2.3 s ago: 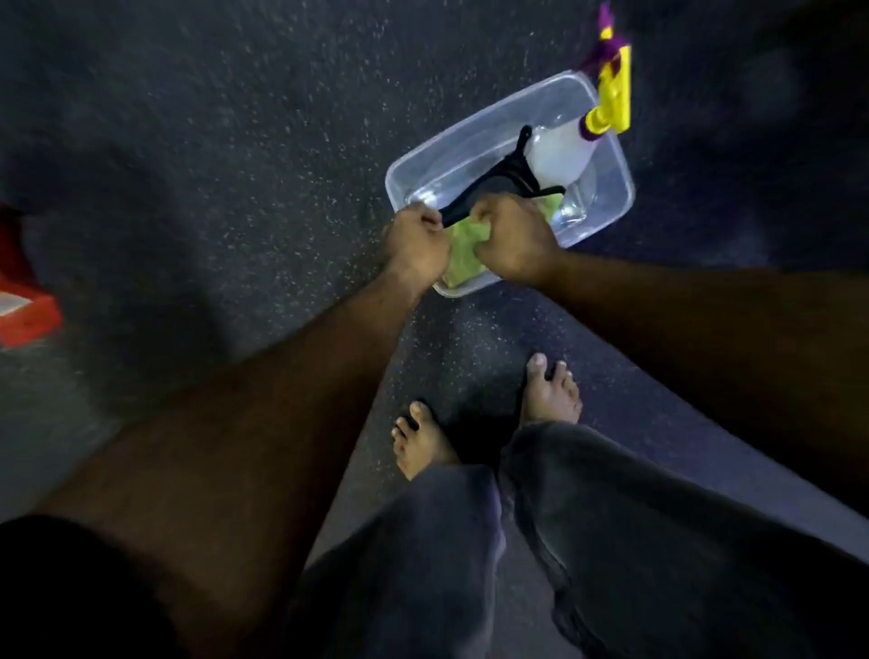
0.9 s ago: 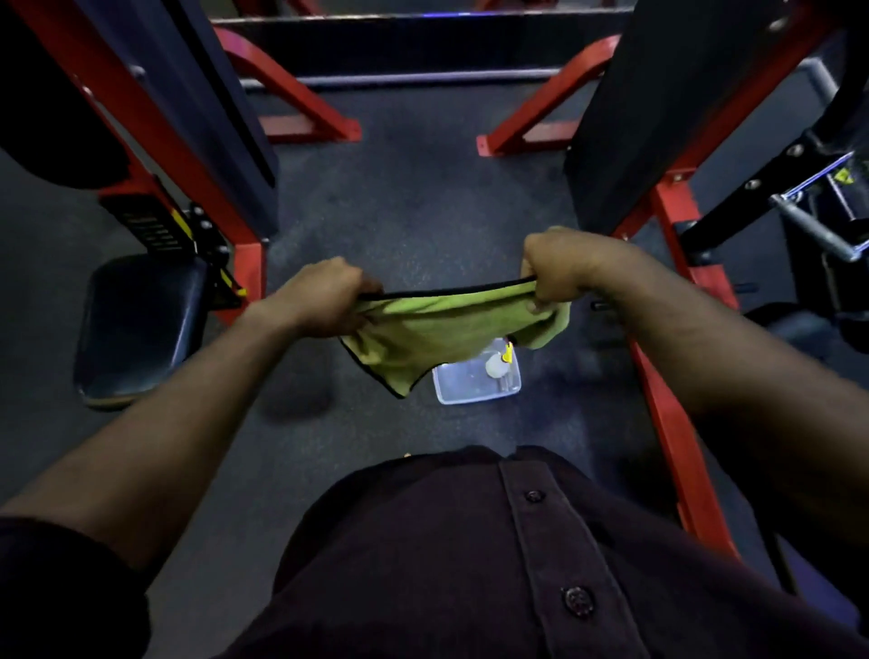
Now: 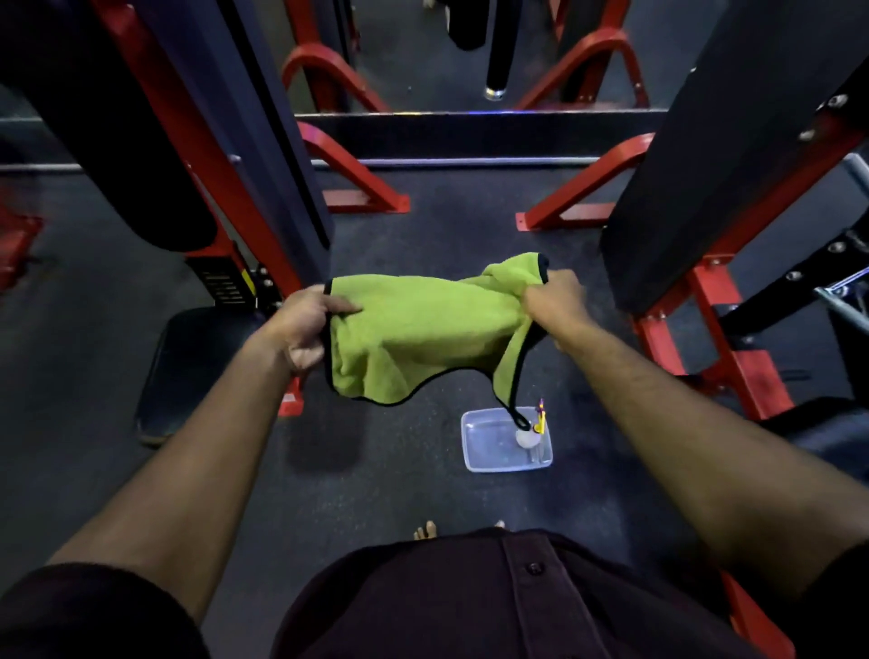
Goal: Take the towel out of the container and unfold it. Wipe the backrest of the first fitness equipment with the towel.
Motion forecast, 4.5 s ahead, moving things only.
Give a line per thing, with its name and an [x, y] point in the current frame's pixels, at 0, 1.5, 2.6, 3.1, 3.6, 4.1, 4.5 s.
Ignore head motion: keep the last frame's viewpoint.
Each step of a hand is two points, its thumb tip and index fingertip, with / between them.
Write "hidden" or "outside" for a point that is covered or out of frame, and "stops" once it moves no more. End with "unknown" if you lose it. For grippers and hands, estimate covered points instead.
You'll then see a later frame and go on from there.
green and grey towel: [432, 326] [188, 344] outside outside outside outside outside
left hand: [355, 318]/[375, 307] [142, 377]/[171, 357] outside outside outside outside outside
right hand: [524, 306]/[523, 302] [128, 446]/[147, 336] outside outside outside outside outside

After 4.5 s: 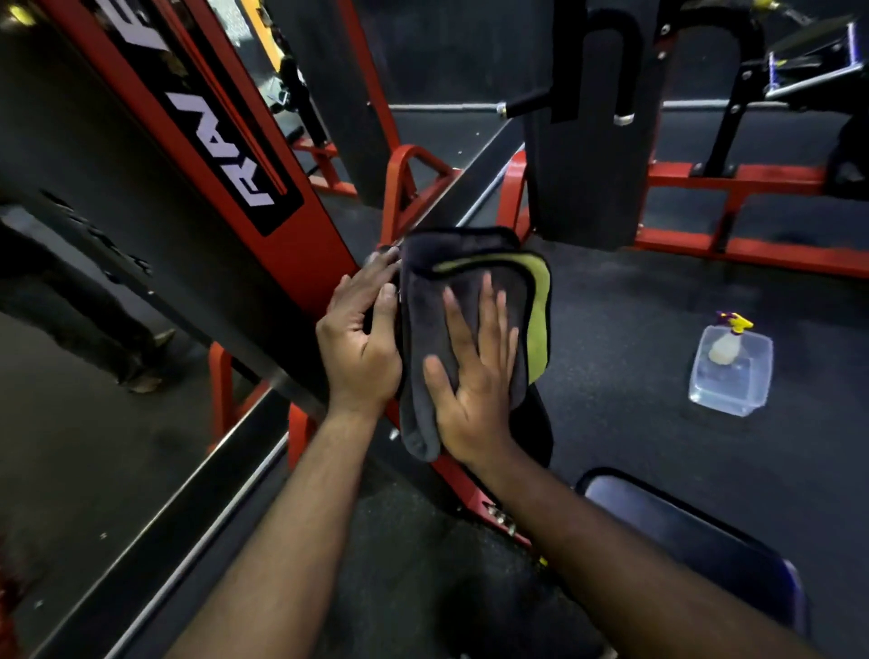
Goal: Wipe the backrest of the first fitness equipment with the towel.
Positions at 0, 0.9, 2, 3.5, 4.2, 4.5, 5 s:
green and grey towel: [468, 333] [481, 316] [513, 374] [529, 414] [546, 448] [550, 454] [550, 460]
left hand: [386, 289]/[398, 258] [388, 342]/[355, 327] [427, 412]/[444, 408] [473, 455]/[497, 440] [502, 505]/[503, 487] [499, 519]/[507, 501] [502, 530]/[516, 510]
right hand: [429, 351]/[456, 287] [447, 324]/[476, 269] [484, 372]/[513, 329] [509, 407]/[528, 370] [535, 431]/[554, 409] [542, 436]/[559, 417] [538, 445]/[556, 424]

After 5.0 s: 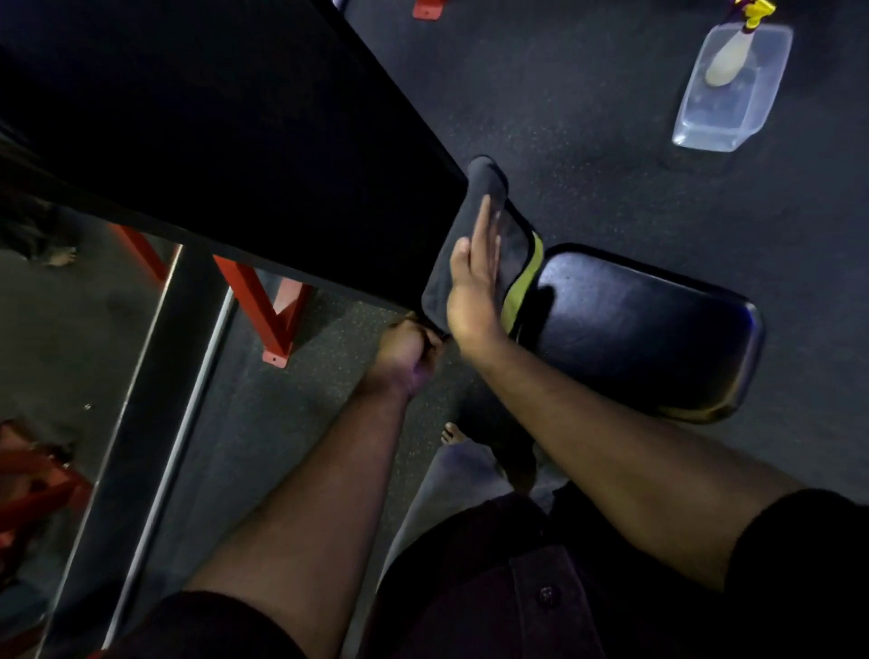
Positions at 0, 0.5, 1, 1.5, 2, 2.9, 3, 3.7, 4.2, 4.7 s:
green and grey towel: [483, 251] [482, 277] [470, 202] [441, 155] [372, 82] outside outside outside [140, 115] [98, 94]
left hand: [438, 339]/[449, 316] [449, 333]/[451, 317] [458, 297]/[449, 293] [449, 289]/[440, 290] [416, 279]/[396, 276] [352, 261]/[332, 254] [350, 262]/[331, 257] [295, 292]/[322, 294] [264, 294]/[281, 271] [237, 275]/[300, 276]
right hand: [464, 236]/[489, 202] [505, 222]/[487, 229] [482, 174]/[454, 184] [452, 99]/[419, 114] outside/[333, 24] outside outside outside [111, 237]/outside [0, 155]/outside

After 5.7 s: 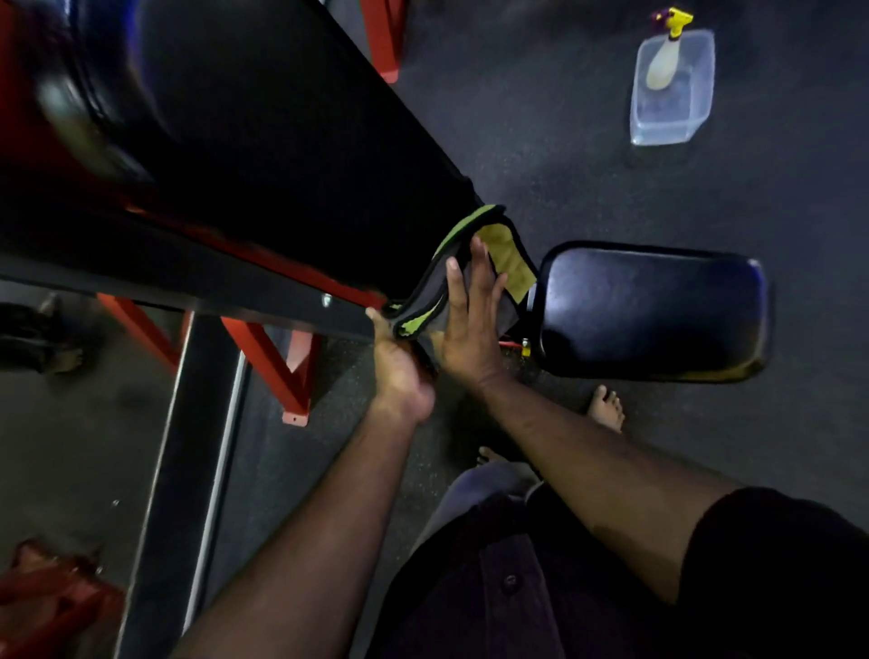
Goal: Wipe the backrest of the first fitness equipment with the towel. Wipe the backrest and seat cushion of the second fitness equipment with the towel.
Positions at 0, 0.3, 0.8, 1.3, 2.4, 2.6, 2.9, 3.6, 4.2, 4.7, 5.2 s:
green and grey towel: [462, 276] [473, 294] [485, 315] [504, 309] [505, 254] [483, 214] [440, 169] [476, 292] outside outside hidden
left hand: [379, 305]/[437, 293] [387, 297]/[437, 291] [401, 308]/[441, 309] [404, 311]/[435, 306] [412, 312]/[455, 302] [413, 311]/[454, 301] [410, 304]/[455, 298] [474, 437]/[462, 366] outside unknown
right hand: [437, 312]/[464, 248] [454, 332]/[477, 262] [470, 345]/[502, 286] [519, 261]/[497, 271] [495, 215]/[466, 197] [473, 177]/[436, 157] [438, 141]/[386, 89] [534, 164]/[434, 197] outside outside unknown

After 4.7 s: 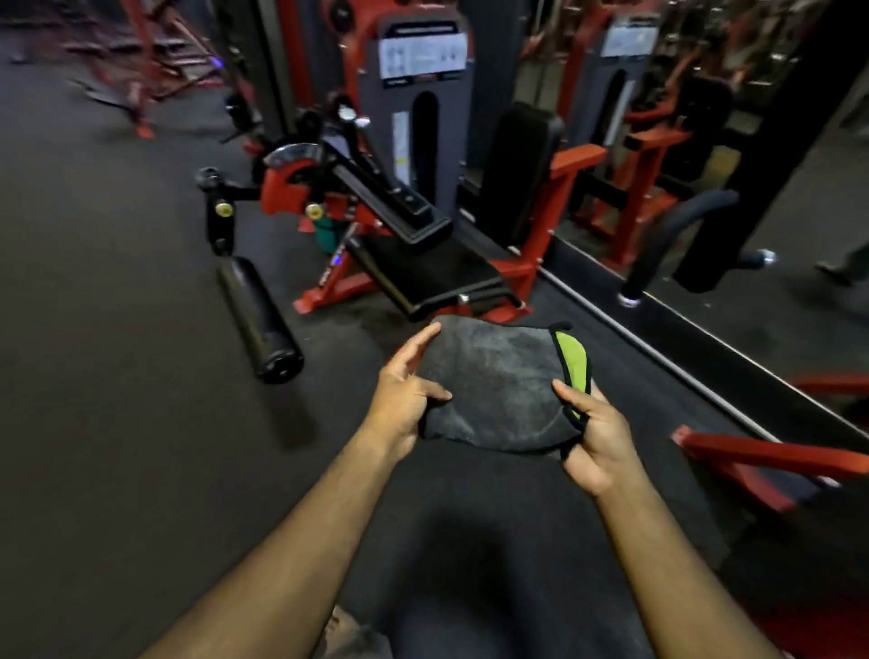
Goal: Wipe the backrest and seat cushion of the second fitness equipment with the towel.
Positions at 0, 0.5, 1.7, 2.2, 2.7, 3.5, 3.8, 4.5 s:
green and grey towel: [502, 385] [411, 348] [487, 183] [497, 130] [522, 161] [530, 115] [520, 119] [521, 128]
left hand: [450, 403]/[445, 332] [360, 365]/[359, 303] [474, 172]/[498, 179] unknown
right hand: [549, 388]/[547, 356] [451, 346]/[453, 320] [488, 184]/[486, 168] [502, 147]/[501, 140] [560, 150]/[557, 142] [553, 109]/[548, 109] stops

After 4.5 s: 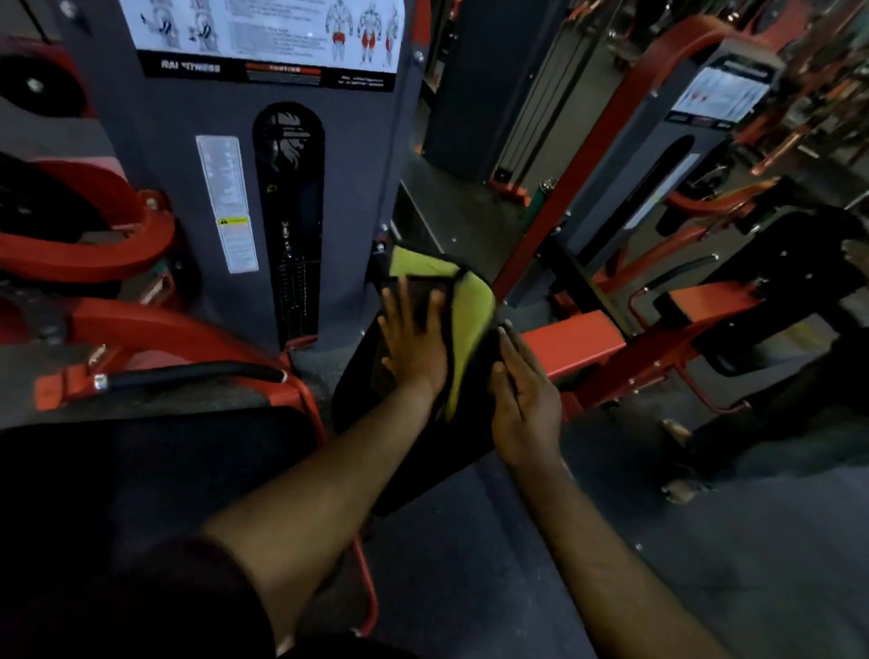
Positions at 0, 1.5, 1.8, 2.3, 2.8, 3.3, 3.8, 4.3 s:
green and grey towel: [432, 326] [406, 411] [431, 352] [405, 426] [367, 393] [384, 383] [374, 435] [360, 377]
left hand: [427, 296]/[394, 279] [406, 388]/[386, 365] [444, 317]/[416, 282] [420, 405]/[390, 371] [369, 360]/[351, 348] [399, 355]/[376, 326] [386, 413]/[369, 392] [365, 355]/[347, 341]
right hand: [498, 363]/[498, 330] [497, 356]/[494, 322] [498, 358]/[494, 324] [496, 359]/[491, 325] [447, 352]/[450, 300] [435, 373]/[428, 328] [407, 388]/[404, 326] [397, 388]/[396, 335]

